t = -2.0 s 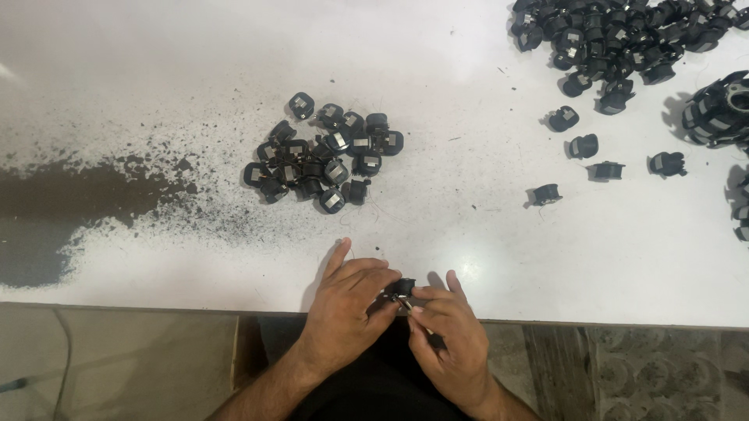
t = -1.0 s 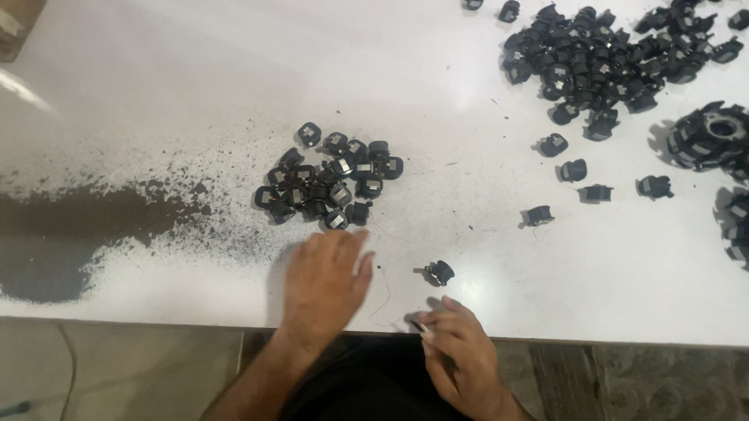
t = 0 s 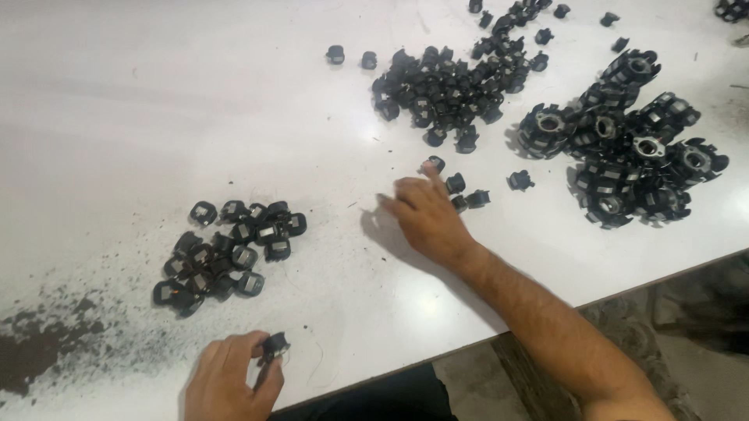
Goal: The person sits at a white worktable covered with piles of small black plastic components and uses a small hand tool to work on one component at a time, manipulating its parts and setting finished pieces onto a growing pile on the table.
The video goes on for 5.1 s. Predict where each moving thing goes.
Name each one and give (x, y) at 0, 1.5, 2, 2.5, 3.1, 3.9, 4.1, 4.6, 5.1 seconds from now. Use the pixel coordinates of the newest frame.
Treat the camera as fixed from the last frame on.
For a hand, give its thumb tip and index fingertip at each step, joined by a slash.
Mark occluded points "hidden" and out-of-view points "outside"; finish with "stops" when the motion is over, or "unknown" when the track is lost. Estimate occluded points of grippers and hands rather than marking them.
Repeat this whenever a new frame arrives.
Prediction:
small craft knife with pale handle: hidden (442, 48) (303, 52) (449, 13) (353, 309) (357, 318) (355, 363) (354, 367) (350, 372)
small black plastic coil component: (274, 346) hidden hidden hidden (331, 338) (331, 344) stops
heap of black plastic components: (451, 88) (505, 54) (512, 45) (514, 37) (467, 105) stops
right hand: (402, 214)/(386, 200) (420, 35)/(427, 23) (298, 46)/(306, 48) (438, 15)/(450, 18) (355, 360)/(349, 324) (347, 364)/(349, 336) (354, 371)/(356, 354) (348, 372)/(350, 361) (346, 377)/(348, 369)

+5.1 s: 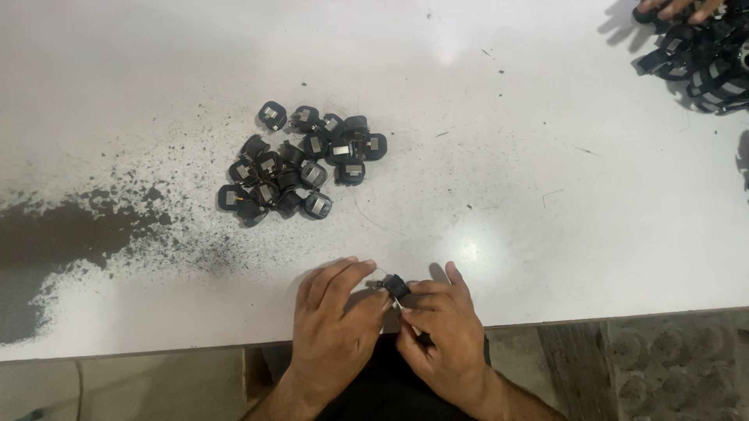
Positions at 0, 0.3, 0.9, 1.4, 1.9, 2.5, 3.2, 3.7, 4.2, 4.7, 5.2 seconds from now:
small craft knife with pale handle: (408, 318) (411, 324) (405, 314) (414, 289) (397, 272) (410, 272) (409, 274) (417, 327) (444, 305) (456, 296) (467, 287)
small black plastic coil component: (394, 287) (392, 286) (391, 287) (388, 291) (386, 300) (394, 296) (395, 298) (402, 296) (427, 281) (457, 255) (455, 255)
left hand: (383, 304)/(382, 294) (380, 303)/(378, 292) (381, 309)/(385, 297) (367, 301)/(357, 276) (370, 291)/(365, 282) (374, 312)/(372, 299) (372, 309)/(367, 302) (387, 314)/(381, 308) (410, 306)/(407, 295) (433, 270)/(429, 247) (432, 267)/(432, 262)
right hand: (402, 321)/(408, 315) (405, 326)/(411, 325) (401, 320)/(405, 319) (418, 315)/(409, 299) (391, 307)/(395, 284) (391, 313)/(402, 286) (395, 317)/(401, 290) (412, 330)/(416, 324) (435, 307)/(439, 299) (454, 280)/(459, 271) (455, 279)/(461, 272)

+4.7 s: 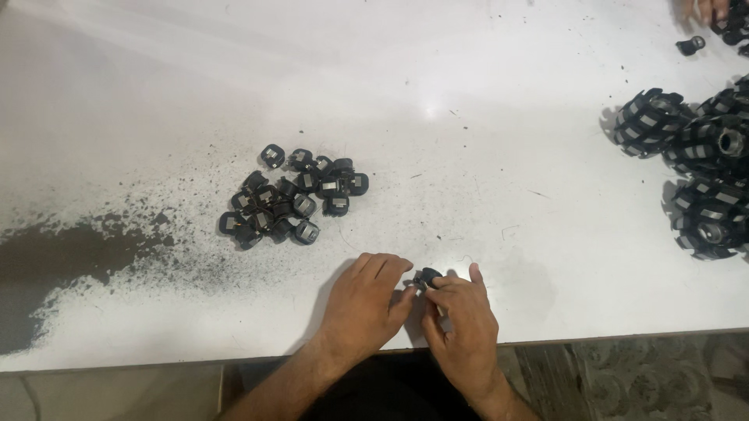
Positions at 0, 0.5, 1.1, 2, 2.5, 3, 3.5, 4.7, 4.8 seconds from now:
small craft knife with pale handle: (427, 318) (437, 310) (493, 251) (443, 282) (401, 290) (414, 289) (408, 288) (405, 294) (413, 295)
small black plastic coil component: (427, 280) (425, 280) (476, 239) (553, 171) stops
small black plastic coil component: (305, 232) (305, 232) (310, 249) (317, 275) (376, 312) (387, 305) (386, 305) (382, 309) (382, 310)
left hand: (407, 293)/(404, 272) (407, 291)/(406, 287) (373, 259)/(369, 234) (330, 285)/(318, 265) (394, 323)/(378, 287) (369, 315)/(377, 297) (363, 329)/(358, 323) (344, 348)/(338, 330) (343, 352)/(337, 329)
right hand: (426, 304)/(430, 294) (427, 303)/(432, 295) (481, 257)/(491, 248) (451, 299)/(444, 293) (387, 336)/(392, 300) (390, 329)/(403, 304) (387, 323)/(402, 300) (381, 330)/(400, 310) (391, 332)/(403, 311)

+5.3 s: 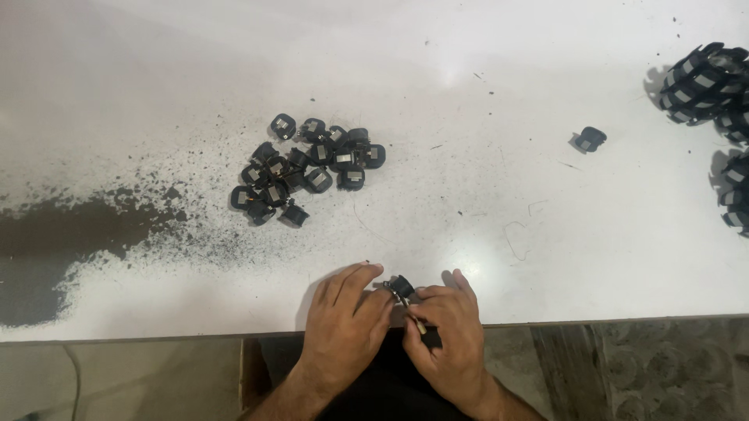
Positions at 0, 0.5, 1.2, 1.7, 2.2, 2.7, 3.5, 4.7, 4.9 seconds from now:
small craft knife with pale handle: (417, 320) (416, 323) (409, 319) (413, 313) (411, 266) (413, 272) (423, 314) (413, 322) (414, 322)
small black plastic coil component: (400, 288) (401, 283) (388, 281) (386, 297) (400, 300) (422, 299) (391, 310) (377, 311) (376, 310)
left hand: (388, 306)/(384, 291) (392, 312)/(392, 300) (386, 304)/(387, 294) (382, 303)/(380, 291) (374, 290)/(372, 281) (380, 313)/(383, 299) (385, 307)/(376, 305) (384, 311)/(377, 310) (386, 313)/(380, 311)
right hand: (407, 320)/(415, 308) (406, 319)/(412, 308) (403, 325)/(407, 319) (410, 314)/(409, 301) (396, 306)/(404, 276) (395, 314)/(404, 284) (415, 317)/(419, 306) (410, 323)/(412, 315) (409, 323)/(411, 313)

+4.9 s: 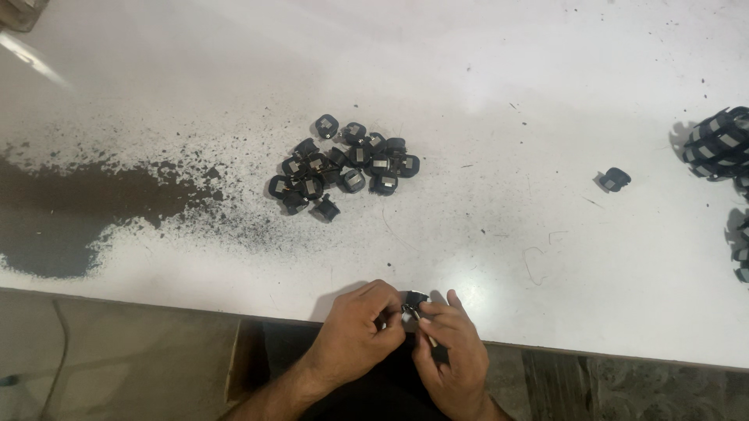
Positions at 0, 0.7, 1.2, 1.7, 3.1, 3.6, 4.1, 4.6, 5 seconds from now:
small craft knife with pale handle: (425, 331) (486, 283) (418, 286) (435, 291) (429, 336) (425, 337) (418, 344) (418, 336) (443, 282)
small black plastic coil component: (414, 303) (598, 180) stops
small black plastic coil component: (325, 210) (333, 217) (404, 313) (412, 306) stops
left hand: (398, 318)/(393, 315) (353, 227)/(334, 213) (392, 331)/(398, 308) (397, 326)/(394, 300) (398, 319)/(397, 306) (406, 322)/(405, 313) (397, 316)/(398, 307) (395, 318)/(401, 308) (391, 313)/(388, 284)
right hand: (419, 333)/(423, 322) (488, 299)/(491, 290) (405, 333)/(411, 299) (418, 325)/(431, 305) (416, 332)/(427, 322) (413, 332)/(421, 323) (411, 343)/(418, 338) (412, 333)/(415, 326) (425, 319)/(435, 294)

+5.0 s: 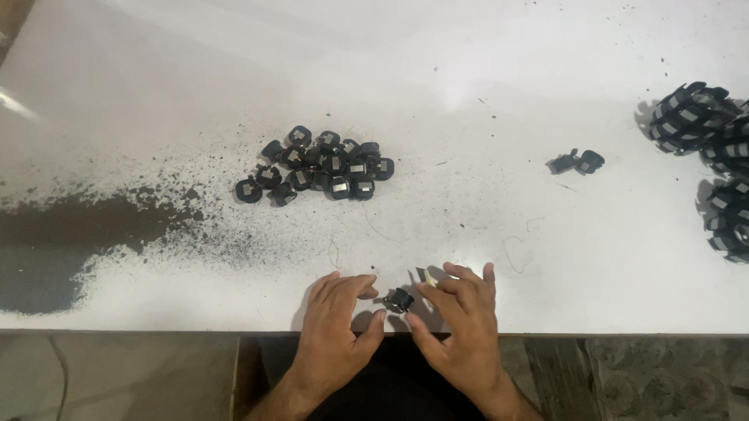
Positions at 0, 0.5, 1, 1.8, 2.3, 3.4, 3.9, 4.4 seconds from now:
small craft knife with pale handle: (428, 278) (411, 286) (410, 290) (417, 339) (413, 323) (415, 275) (425, 285) (426, 285)
small black plastic coil component: (399, 301) (396, 302) (397, 305) (403, 308) (406, 303) (492, 201) stops
small black plastic coil component: (363, 188) (363, 188) (363, 188) (363, 188) (363, 188) (397, 294) (406, 304) (404, 299)
left hand: (380, 315)/(375, 286) (379, 317)/(378, 305) (384, 314)/(385, 304) (390, 323)/(381, 318) (394, 314)/(385, 311) (381, 302)/(389, 269) (399, 320)/(401, 290) (382, 334)/(380, 321)
right hand: (414, 317)/(421, 292) (396, 322)/(406, 295) (395, 327)/(403, 298) (408, 337)/(414, 329) (413, 320)/(416, 313) (400, 312)/(409, 282) (407, 318)/(418, 294) (403, 317)/(420, 296)

